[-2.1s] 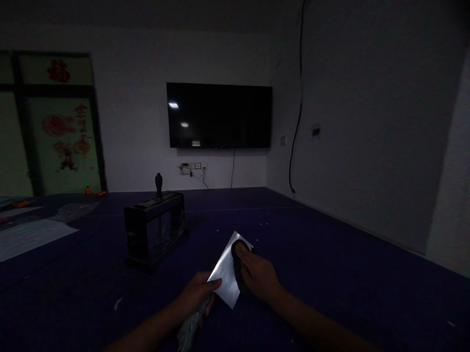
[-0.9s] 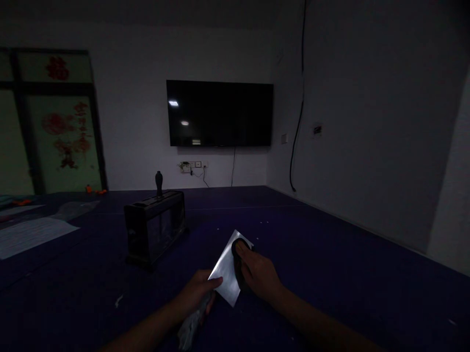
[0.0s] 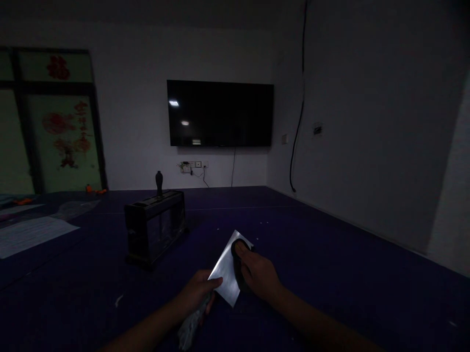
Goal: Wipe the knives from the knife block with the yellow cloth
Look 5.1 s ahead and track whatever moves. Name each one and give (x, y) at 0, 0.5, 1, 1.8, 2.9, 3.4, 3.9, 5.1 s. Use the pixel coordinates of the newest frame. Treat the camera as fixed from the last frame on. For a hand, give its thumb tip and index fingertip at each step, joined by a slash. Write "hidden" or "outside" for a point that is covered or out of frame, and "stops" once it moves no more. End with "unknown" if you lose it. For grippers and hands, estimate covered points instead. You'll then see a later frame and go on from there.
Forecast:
steel cleaver with grey handle: (223, 277) (221, 274) (217, 275) (219, 277) (213, 279) (211, 270) hidden (224, 257)
yellow cloth with dark edging: (238, 256) (231, 266) (228, 270) (230, 264) (221, 270) (224, 268) (224, 269) (221, 272)
left hand: (223, 278)/(224, 290) (223, 277)/(222, 291) (223, 276)/(221, 290) (209, 260)/(215, 300) (208, 260)/(216, 296) (200, 256)/(214, 284) unknown
right hand: (246, 266)/(234, 247) (242, 280)/(226, 264) (239, 289)/(222, 273) (238, 281)/(224, 262) (233, 294)/(213, 274) (235, 292)/(216, 274) (236, 293)/(216, 276) (231, 297)/(212, 281)

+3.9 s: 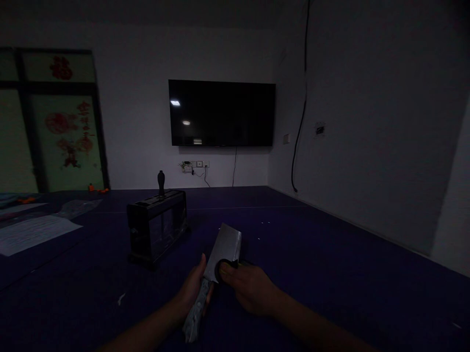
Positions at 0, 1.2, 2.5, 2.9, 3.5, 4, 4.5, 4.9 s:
steel cleaver with grey handle: hidden (226, 256) (225, 279) (225, 278) (224, 276) (222, 273) (219, 271) (219, 269)
yellow cloth with dark edging: (226, 268) (222, 272) (238, 253) (244, 247) (242, 250) (246, 248) (245, 249) (241, 254)
right hand: (238, 292)/(218, 275) (233, 296)/(214, 280) (245, 264)/(233, 245) (246, 253)/(240, 236) (245, 258)/(237, 241) (248, 255)/(242, 240) (248, 257)/(241, 243) (247, 265)/(235, 248)

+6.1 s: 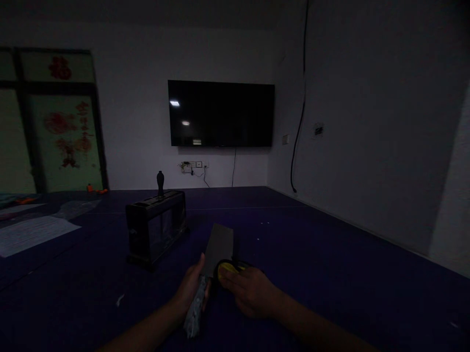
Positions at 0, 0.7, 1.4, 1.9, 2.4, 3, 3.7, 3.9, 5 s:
steel cleaver with grey handle: (211, 266) (211, 267) (211, 270) (221, 253) (210, 272) (216, 272) stops
left hand: (204, 253)/(212, 282) (202, 253)/(211, 284) (206, 258)/(211, 289) (209, 258)/(214, 292) (208, 259)/(214, 290) (210, 258)/(215, 287) stops
right hand: (236, 298)/(218, 283) (239, 291)/(225, 280) (235, 293)/(217, 278) (228, 296)/(209, 277) (233, 294)/(214, 274) (238, 287)/(226, 277) (238, 286)/(224, 272) (238, 287)/(224, 271) (237, 287)/(221, 268)

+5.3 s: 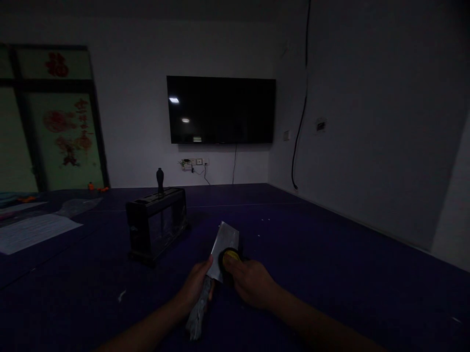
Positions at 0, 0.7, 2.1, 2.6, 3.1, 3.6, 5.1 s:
left hand: (212, 254)/(217, 281) (212, 256)/(217, 280) (215, 257)/(218, 278) (215, 258)/(218, 278) (216, 259)/(217, 277) (217, 259)/(217, 278) (214, 257)/(218, 290)
right hand: (238, 282)/(221, 264) (237, 283)/(221, 265) (237, 282)/(221, 266) (238, 283)/(222, 267) (238, 282)/(222, 266) (238, 282)/(223, 266) (234, 271)/(222, 254)

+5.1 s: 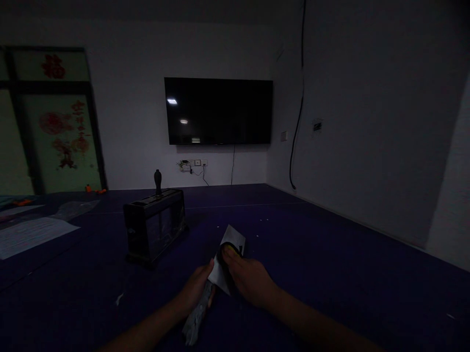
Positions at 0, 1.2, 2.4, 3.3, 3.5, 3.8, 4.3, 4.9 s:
steel cleaver with grey handle: (217, 274) (220, 273) (212, 273) (213, 270) (210, 271) (215, 275) (211, 266) (217, 275)
yellow cloth with dark edging: (228, 254) (238, 253) (228, 266) (229, 264) (226, 266) (229, 256) (230, 264) (229, 255)
left hand: (212, 259)/(217, 291) (213, 259)/(218, 291) (209, 259)/(216, 288) (205, 254)/(213, 284) (208, 256)/(213, 288) (210, 259)/(216, 293) (201, 250)/(211, 280) (210, 259)/(214, 294)
right hand: (233, 272)/(221, 255) (237, 264)/(232, 248) (233, 292)/(218, 275) (235, 290)/(221, 274) (232, 290)/(216, 275) (230, 278)/(218, 262) (234, 288)/(221, 271) (231, 273)/(219, 256)

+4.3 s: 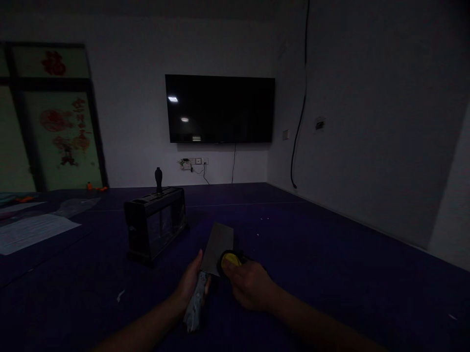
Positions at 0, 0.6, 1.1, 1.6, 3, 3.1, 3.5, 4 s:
steel cleaver with grey handle: (211, 264) (217, 273) (216, 269) (219, 275) stops
yellow cloth with dark edging: (230, 262) (229, 254) (237, 255) (232, 251) (244, 249) (242, 251) (238, 244) (244, 250)
left hand: (201, 248)/(211, 278) (210, 258)/(214, 292) (207, 254)/(214, 286) (211, 258)/(217, 293) (212, 258)/(219, 290) stops
right hand: (234, 286)/(221, 269) (231, 272)/(219, 255) (236, 271)/(229, 253) (231, 271)/(223, 250) (240, 254)/(239, 246) (240, 255)/(239, 253) (235, 259)/(231, 242) (242, 252)/(240, 247)

